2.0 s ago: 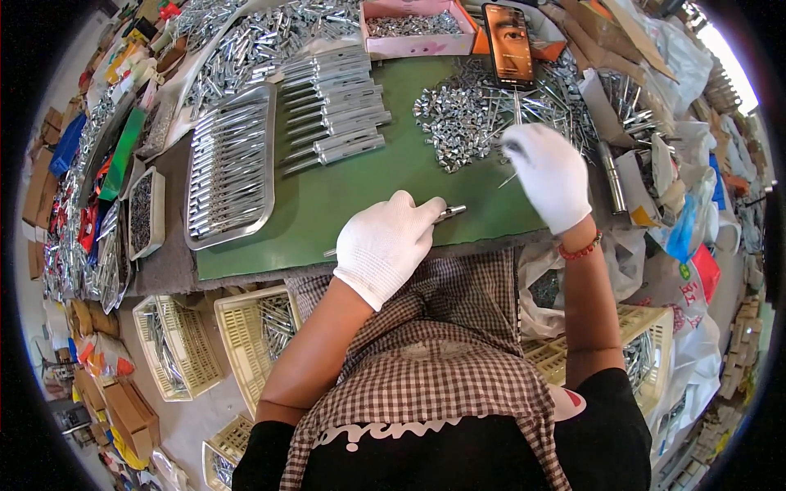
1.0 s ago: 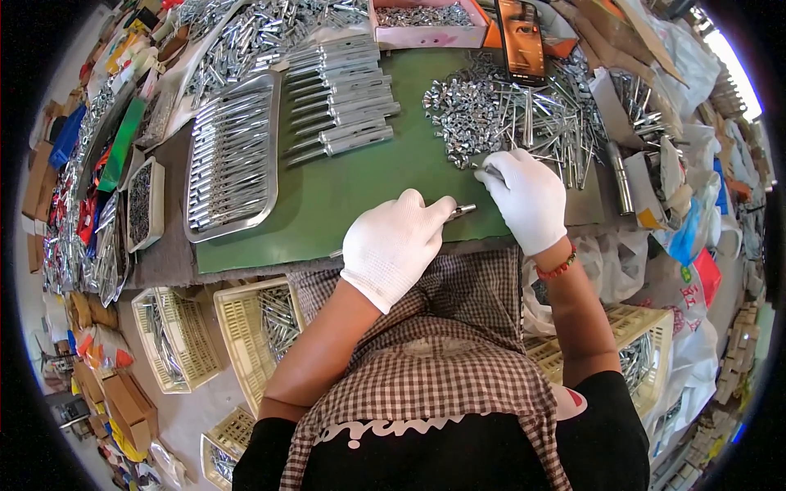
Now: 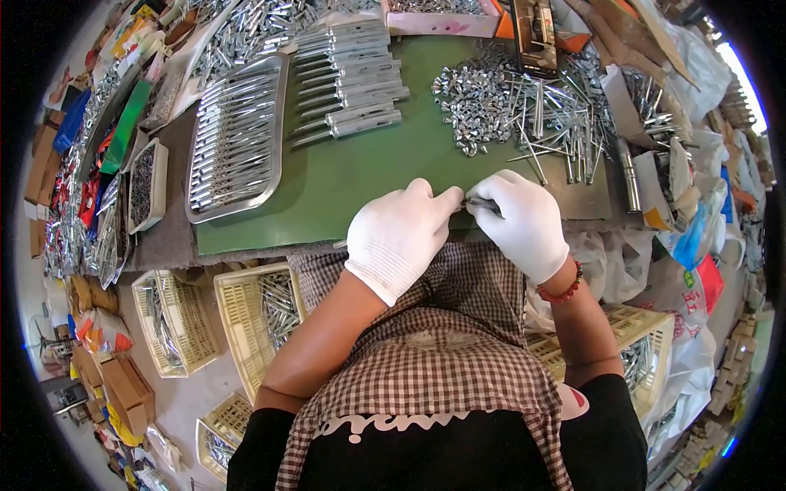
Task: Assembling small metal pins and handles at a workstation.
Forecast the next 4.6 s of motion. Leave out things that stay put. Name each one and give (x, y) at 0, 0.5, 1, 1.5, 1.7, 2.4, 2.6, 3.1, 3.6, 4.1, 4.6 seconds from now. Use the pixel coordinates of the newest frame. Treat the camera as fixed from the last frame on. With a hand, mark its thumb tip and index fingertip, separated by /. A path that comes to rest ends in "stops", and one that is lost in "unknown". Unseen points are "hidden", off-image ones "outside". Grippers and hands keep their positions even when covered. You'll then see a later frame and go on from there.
metal handle with thin shaft: (356, 126) (356, 126) (356, 126) (356, 126) (356, 126) (384, 178) (409, 195) (406, 205) (409, 214) stops
small dark metal tool: (484, 205) (510, 163) (509, 193) (523, 165) (509, 165) (485, 176) (494, 176) (485, 187) (481, 98) (481, 147) (468, 203)
left hand: (439, 212)/(453, 195) (447, 218)/(455, 198) (454, 219)/(446, 217) (303, 295)/(290, 278) (308, 265)/(301, 241) (397, 188)/(402, 166) (428, 209)/(434, 180) (422, 210)/(442, 191) stops
right hand: (473, 205)/(477, 198) (499, 170)/(494, 181) (529, 153)/(489, 191) (543, 136)/(509, 170) (519, 136)/(491, 165) (477, 177)/(457, 169) (485, 169)/(459, 176) (467, 194)/(472, 194) (476, 105)/(477, 97) (476, 147)/(466, 133) (456, 206)/(461, 197)

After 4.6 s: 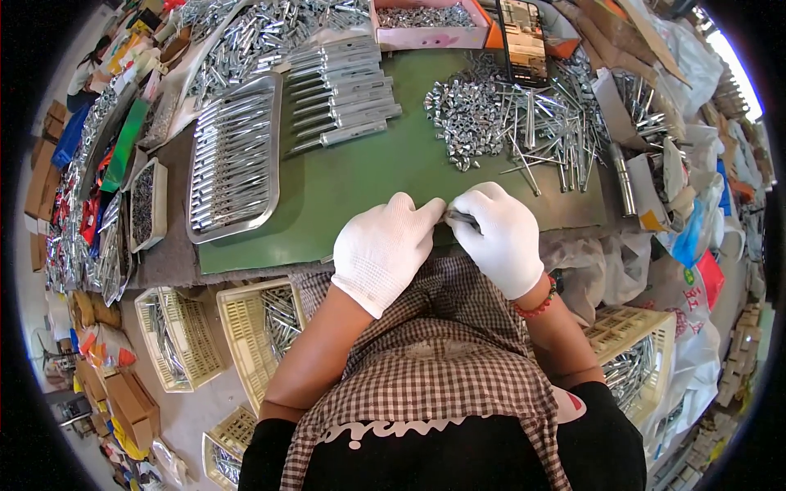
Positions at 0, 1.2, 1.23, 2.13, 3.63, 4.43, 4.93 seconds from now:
metal handle with thin shaft: (405, 232) (406, 230) (405, 230) (412, 230) (410, 231) (410, 230) (377, 232)
small dark metal tool: (463, 217) (504, 226) (512, 236) (485, 171) (466, 209) (498, 167) (542, 189)
left hand: (424, 226)/(433, 210) (424, 226)/(434, 214) (422, 226)/(433, 214) (431, 226)/(442, 212) (436, 232)/(442, 220) (435, 229)/(440, 216) (395, 234)/(390, 222)
right hand: (451, 220)/(457, 211) (496, 218)/(498, 194) (508, 230)/(510, 208) (484, 172)/(482, 167) (465, 212)/(461, 204) (510, 141)/(477, 182) (553, 153)/(537, 166)

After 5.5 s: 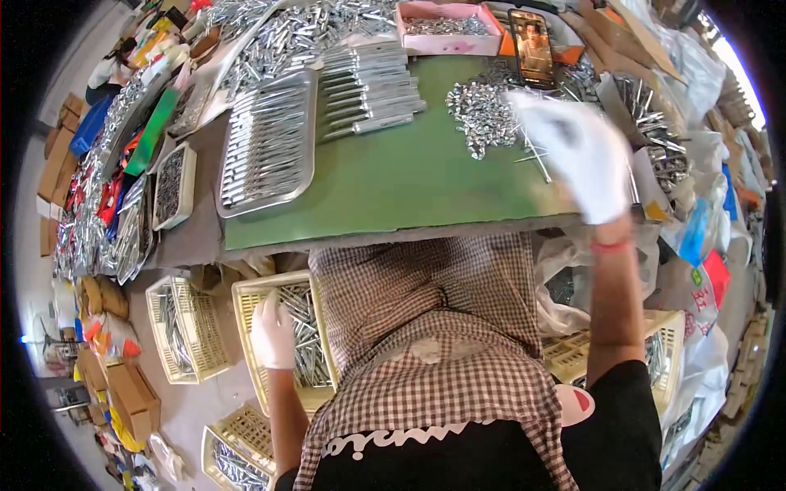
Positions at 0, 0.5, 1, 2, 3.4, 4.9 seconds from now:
metal handle with thin shaft: hidden hidden hidden hidden (381, 173) (438, 210)
small dark metal tool: (562, 130) (506, 218) (505, 212) (503, 200) (479, 172) (507, 191)
crumpled white cloth: (528, 110) (505, 188) (650, 168) (675, 155) stops
bunch of metal handles: (366, 56) (366, 56) (366, 56) (359, 59) (394, 143) (394, 143)
left hand: (282, 307)/(276, 295) (365, 281)/(374, 265) (401, 291)/(407, 272) (384, 49)/(372, 58) (402, 183)/(400, 165) (450, 213)/(465, 195)
right hand: (543, 126)/(537, 109) (499, 207)/(494, 189) (644, 187)/(646, 168) (501, 196)/(502, 177) (473, 176)/(472, 166) (491, 191)/(495, 212)

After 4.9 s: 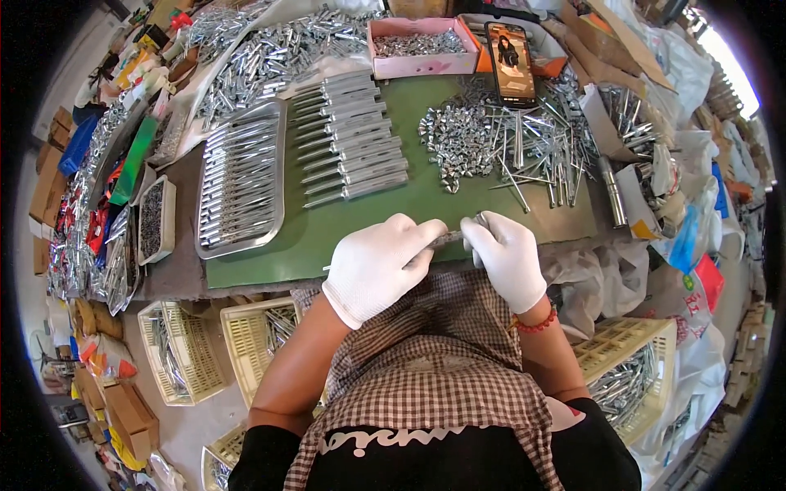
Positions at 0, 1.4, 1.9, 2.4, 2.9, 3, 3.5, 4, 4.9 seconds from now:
small dark metal tool: (483, 223) (460, 229) (482, 192) (464, 195) (461, 221) (457, 230) (470, 189) (492, 196) (462, 236)
right hand: (466, 224)/(471, 244) (448, 235)/(452, 222) (471, 197)/(471, 187) (466, 202)/(467, 191) (450, 228)/(447, 209) (447, 233)/(445, 219) (463, 194)/(468, 186) (481, 197)/(485, 192) (455, 235)/(456, 228)

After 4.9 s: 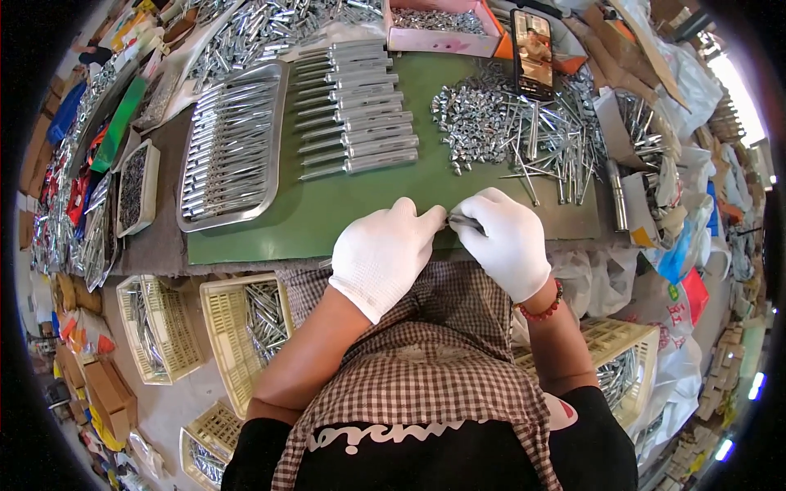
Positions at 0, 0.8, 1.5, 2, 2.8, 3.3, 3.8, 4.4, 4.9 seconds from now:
metal handle with thin shaft: (399, 237) (400, 233) (397, 241) (405, 222) (426, 241) (415, 215) (419, 205) (423, 201) (419, 198)
small dark metal tool: (467, 222) (473, 216) (492, 188) (506, 167) (531, 181) hidden hidden hidden hidden
left hand: (423, 232)/(434, 216) (432, 233)/(437, 211) (429, 230)/(429, 219) (442, 215)/(430, 211) (460, 250)/(454, 234) (463, 215)/(459, 201) (465, 201)/(463, 191) (473, 201)/(464, 185) (462, 200)/(459, 183)
right hand: (460, 220)/(461, 213) (456, 220)/(465, 207) (502, 155)/(474, 204) (524, 144)/(488, 170) (541, 153)/(503, 159) (464, 199)/(462, 207) (474, 187)/(468, 201) (482, 182)/(473, 193) (478, 177)/(472, 187)

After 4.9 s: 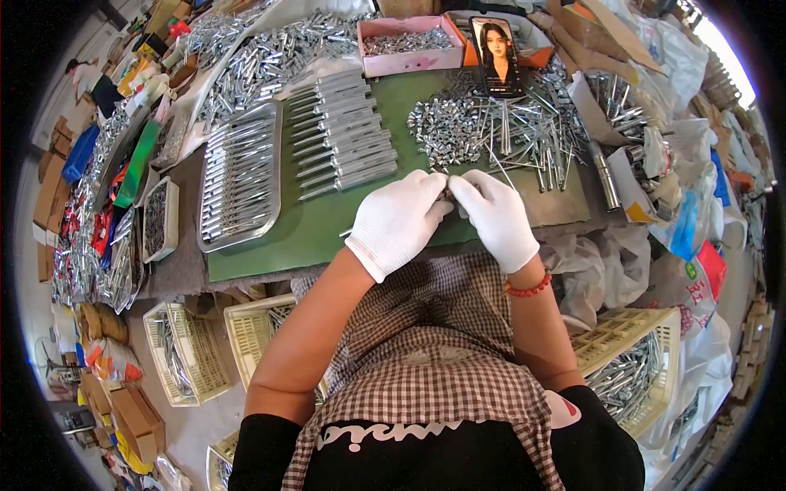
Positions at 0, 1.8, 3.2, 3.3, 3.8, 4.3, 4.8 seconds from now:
metal handle with thin shaft: (405, 209) (402, 227) (404, 231) stops
small dark metal tool: hidden (463, 207) (481, 188) (479, 197) (485, 197) (496, 161) (489, 166)
left hand: (445, 205)/(441, 190) (428, 226)/(430, 210) (427, 230)/(430, 214) stops
right hand: (456, 182)/(455, 193) (456, 210)/(454, 201) (471, 188)/(464, 179) (473, 195)/(465, 187) (477, 197)/(472, 187) (481, 162)/(481, 156) (482, 169)/(485, 165)

